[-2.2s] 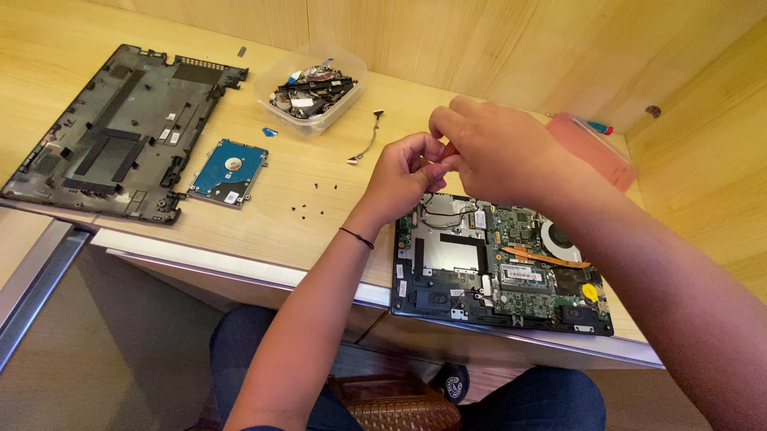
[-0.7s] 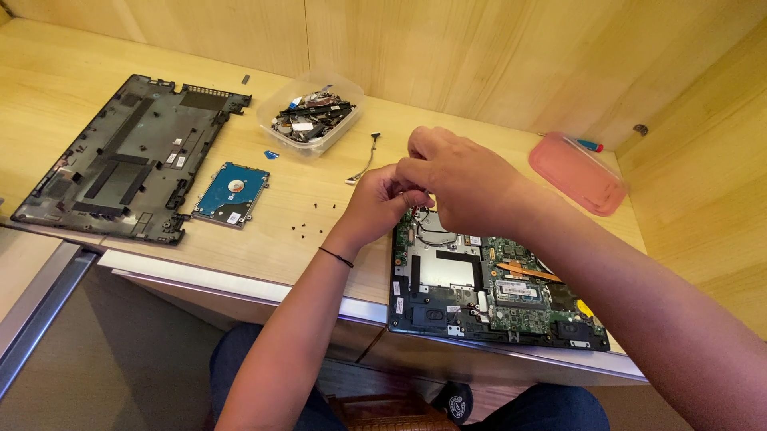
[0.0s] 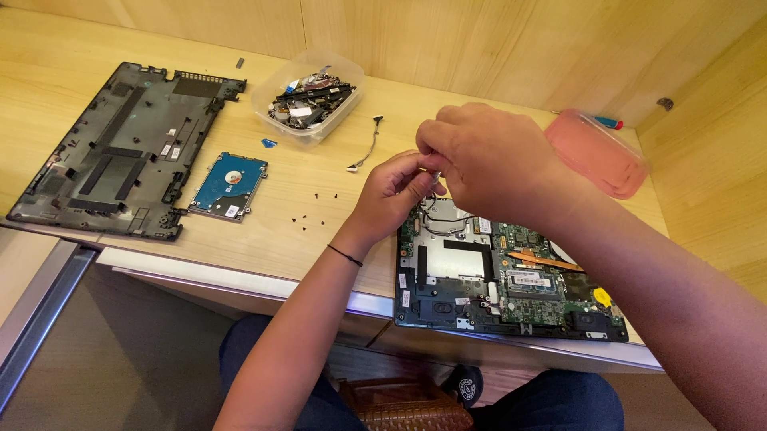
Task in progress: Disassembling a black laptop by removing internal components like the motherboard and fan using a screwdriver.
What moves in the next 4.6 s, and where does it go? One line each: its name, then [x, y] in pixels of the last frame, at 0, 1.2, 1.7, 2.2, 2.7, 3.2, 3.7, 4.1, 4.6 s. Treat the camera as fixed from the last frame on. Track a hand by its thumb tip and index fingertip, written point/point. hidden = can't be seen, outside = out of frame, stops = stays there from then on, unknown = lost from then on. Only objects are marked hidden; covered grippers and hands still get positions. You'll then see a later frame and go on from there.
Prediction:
red-handled screwdriver: [434, 171] [453, 174] [443, 189] [460, 171] [548, 132] [623, 175] [611, 181] stops
small green circuit board with black wire: hidden [409, 196] [409, 196] [409, 196] [409, 196] [409, 196] [409, 196] [408, 194] [394, 178]
tiny black screw: hidden hidden hidden [422, 189] [369, 172] [296, 197] hidden hidden hidden
left hand: [437, 174]/[445, 168] [418, 166]/[432, 162] [414, 175]/[428, 177] [419, 191]/[431, 185] [373, 174]/[369, 176] [297, 200]/[299, 202] [392, 196]/[390, 183] [405, 200]/[408, 194] [388, 181]/[389, 173]
right hand: [433, 162]/[437, 155] [459, 169]/[458, 176] [456, 186]/[448, 188] [465, 166]/[462, 170] [572, 124]/[573, 114] [648, 175]/[656, 171] [639, 177]/[642, 176] stops

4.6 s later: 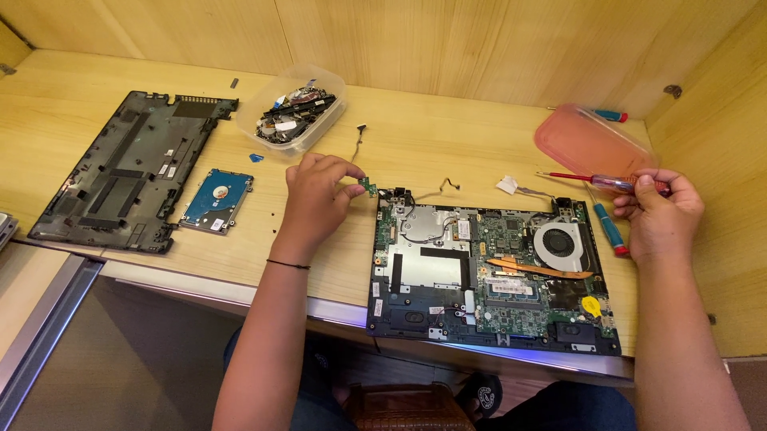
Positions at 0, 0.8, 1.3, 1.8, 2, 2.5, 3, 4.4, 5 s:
red-handled screwdriver: [609, 182] [645, 176] [439, 201] [432, 195] [432, 195] [426, 193] [394, 185] [390, 182] [405, 181]
left hand: [362, 189]/[362, 181] [384, 179]/[369, 183] [382, 210]/[384, 204] [379, 209]/[381, 208] [375, 206]/[380, 209] [373, 205]/[378, 210] [377, 201]/[384, 202] [400, 193]/[382, 197] [408, 198]/[408, 195]
right hand: [640, 175]/[641, 176] [683, 165]/[678, 164] [451, 193]/[461, 177] [443, 182]/[454, 168] [443, 180]/[455, 167] [430, 181]/[443, 163] [390, 147]/[414, 158] [379, 153]/[416, 158] [441, 179]/[410, 183]

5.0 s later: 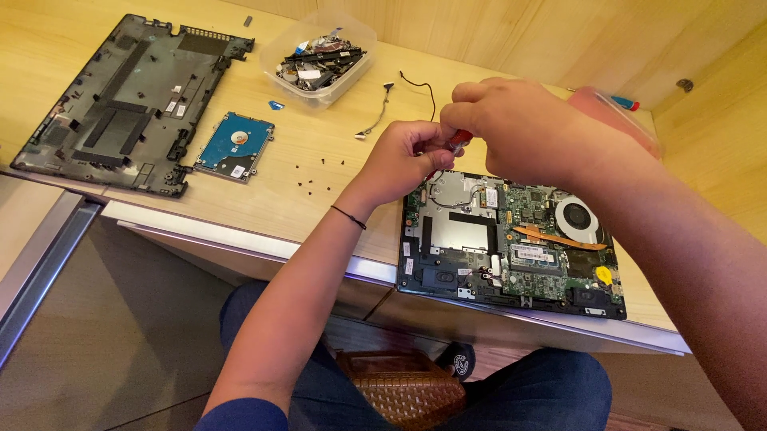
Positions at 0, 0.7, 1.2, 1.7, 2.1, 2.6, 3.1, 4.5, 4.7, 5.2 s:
red-handled screwdriver: [455, 141] [440, 154] [450, 139] [448, 150] [447, 154] [438, 158] [446, 155] [566, 171] [627, 202] [629, 220]
left hand: [453, 160]/[455, 156] [457, 167]/[450, 155] [444, 154]/[451, 160] [457, 164]/[464, 150] [451, 163]/[455, 150] [451, 175]/[445, 155] [410, 232]/[417, 170] [416, 230]/[429, 173] [417, 228]/[430, 180] [413, 231]/[429, 185]
right hand: [497, 142]/[464, 143] [461, 159]/[443, 141] [449, 111]/[445, 78] [470, 145]/[464, 134] [480, 165]/[446, 146] [458, 153]/[445, 137] [452, 127]/[461, 129] [607, 169]/[604, 164] [654, 204]/[649, 201] [655, 226]/[654, 215]

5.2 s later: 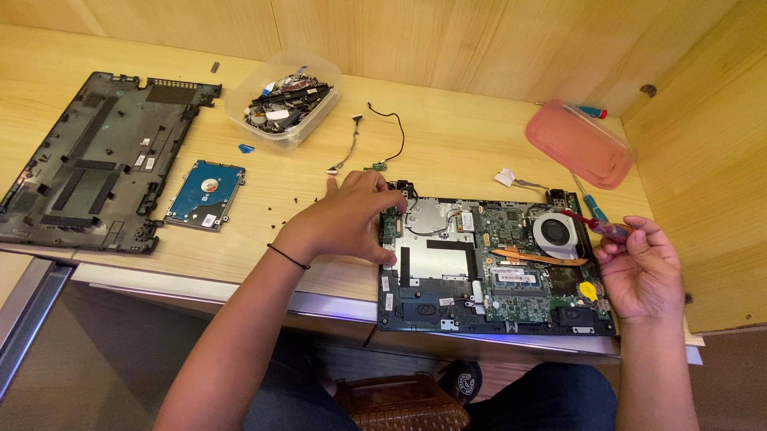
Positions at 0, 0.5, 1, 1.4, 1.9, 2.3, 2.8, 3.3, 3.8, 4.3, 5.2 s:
red-handled screwdriver: [606, 230] [625, 215] [466, 179] [441, 179] [443, 176] [414, 173] [408, 177] [406, 183] [411, 180] [410, 187] [400, 207]
left hand: [389, 267]/[401, 217] [391, 256]/[410, 202] [386, 242]/[401, 201] [384, 241]/[399, 198] [383, 240]/[397, 201] [382, 241]/[395, 204] [380, 242]/[393, 207] [380, 239]/[393, 207] [383, 241]/[392, 211] [381, 240]/[390, 211] [376, 251]/[391, 205]
right hand: [633, 234]/[630, 223] [668, 211]/[648, 208] [475, 170]/[500, 141] [444, 172]/[462, 145] [447, 169]/[464, 143] [404, 180]/[413, 153] [398, 139]/[419, 155] [414, 168]/[424, 169] [408, 165]/[433, 171] [411, 166]/[427, 180] [448, 191]/[428, 193]

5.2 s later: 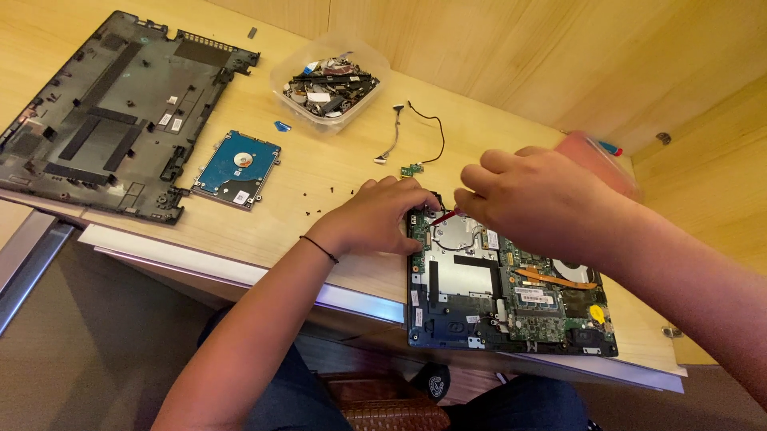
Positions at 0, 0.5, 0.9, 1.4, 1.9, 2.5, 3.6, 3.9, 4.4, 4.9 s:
red-handled screwdriver: [453, 213] [433, 205] [473, 190] [455, 192] [455, 207] [460, 188] [469, 195] [470, 195] [467, 198] [456, 203]
left hand: [416, 252]/[436, 209] [452, 220]/[449, 220] [476, 216]/[459, 198] [470, 217]/[456, 193] [460, 201]/[465, 199] [466, 213]/[455, 201] [455, 193]/[463, 191] [456, 193]/[464, 192] [458, 200]/[460, 205] [461, 212]/[455, 207]
right hand: [506, 206]/[485, 204] [487, 211]/[460, 217] [485, 170]/[500, 181] [466, 183]/[481, 185] [497, 207]/[454, 190] [472, 193]/[466, 188] [490, 177]/[484, 179] [490, 179]/[487, 180] [499, 192]/[470, 198] [524, 205]/[467, 217]

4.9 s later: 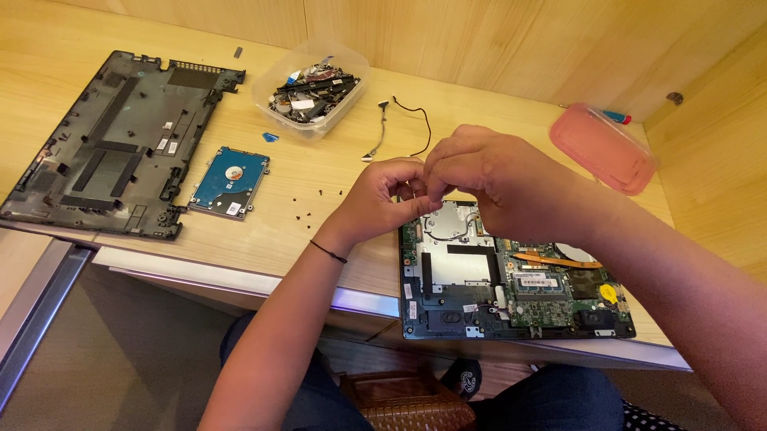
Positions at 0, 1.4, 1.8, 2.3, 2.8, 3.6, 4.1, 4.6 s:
red-handled screwdriver: [429, 194] [438, 191] [455, 175] [552, 163] [628, 168] [617, 186] [613, 185] [607, 184]
tiny black screw: hidden hidden [422, 211] [420, 217] [426, 217] [428, 217] [305, 186] [304, 182]
left hand: [440, 203]/[434, 198] [436, 194]/[419, 200] [425, 178]/[431, 173] [415, 218]/[422, 219] [415, 215]/[424, 220] [427, 217]/[429, 216] [298, 188]/[301, 188] [302, 186]/[302, 182]
right hand: [494, 188]/[433, 207] [476, 186]/[433, 193] [453, 175]/[457, 162] [568, 159]/[572, 149] [655, 168]/[659, 166] [641, 182]/[646, 180] [637, 181]/[642, 179] [627, 180]/[633, 179]

